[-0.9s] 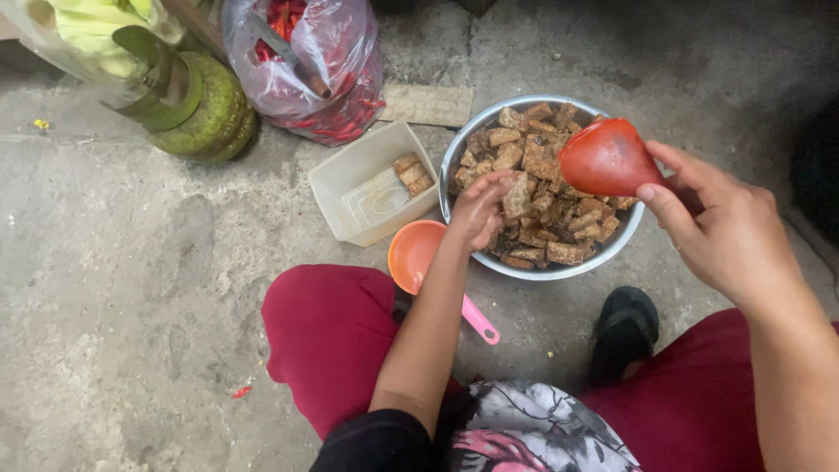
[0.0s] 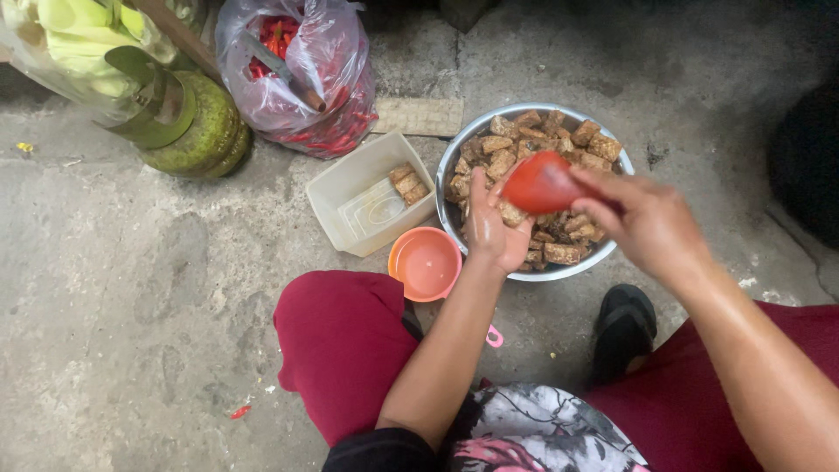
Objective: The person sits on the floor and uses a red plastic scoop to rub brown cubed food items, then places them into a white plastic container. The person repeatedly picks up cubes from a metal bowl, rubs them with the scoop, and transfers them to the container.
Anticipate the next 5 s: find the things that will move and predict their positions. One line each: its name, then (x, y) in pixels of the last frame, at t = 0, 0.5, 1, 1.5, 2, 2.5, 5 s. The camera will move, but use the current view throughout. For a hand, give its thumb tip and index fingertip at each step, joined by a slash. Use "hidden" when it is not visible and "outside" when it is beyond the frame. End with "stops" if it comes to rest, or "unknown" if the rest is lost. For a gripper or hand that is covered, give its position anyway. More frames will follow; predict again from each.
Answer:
red plastic scoop: (545, 185) (558, 167) (544, 177) (567, 154) (556, 158) (534, 173) (729, 161)
brown food cube: (513, 212) (513, 201) (498, 188) (485, 178) (502, 190) (499, 206) (393, 208)
left hand: (477, 172)/(517, 166) (504, 185)/(517, 172) (484, 182)/(485, 159) (467, 172)/(497, 158) (474, 175)/(500, 157) (462, 187)/(503, 167) (468, 180)/(473, 183)
right hand: (576, 198)/(576, 157) (591, 195)/(594, 152) (575, 210)/(577, 169) (591, 190)/(602, 147) (571, 200)/(570, 159) (568, 199)/(572, 161) (759, 203)/(784, 160)

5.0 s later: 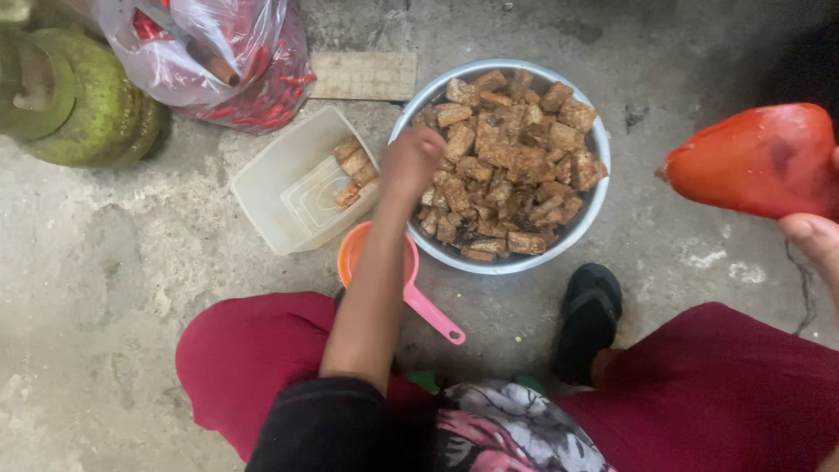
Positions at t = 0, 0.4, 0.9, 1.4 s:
red plastic scoop: (754, 160) (818, 155) (751, 155) (644, 172)
brown food cube: hidden hidden (512, 225) (502, 187)
left hand: (435, 155)/(442, 157) (536, 238)/(538, 224) (515, 226)/(520, 206) (478, 168)/(514, 143)
right hand: (784, 218)/(825, 164) outside (781, 217)/outside (678, 223)/(708, 150)

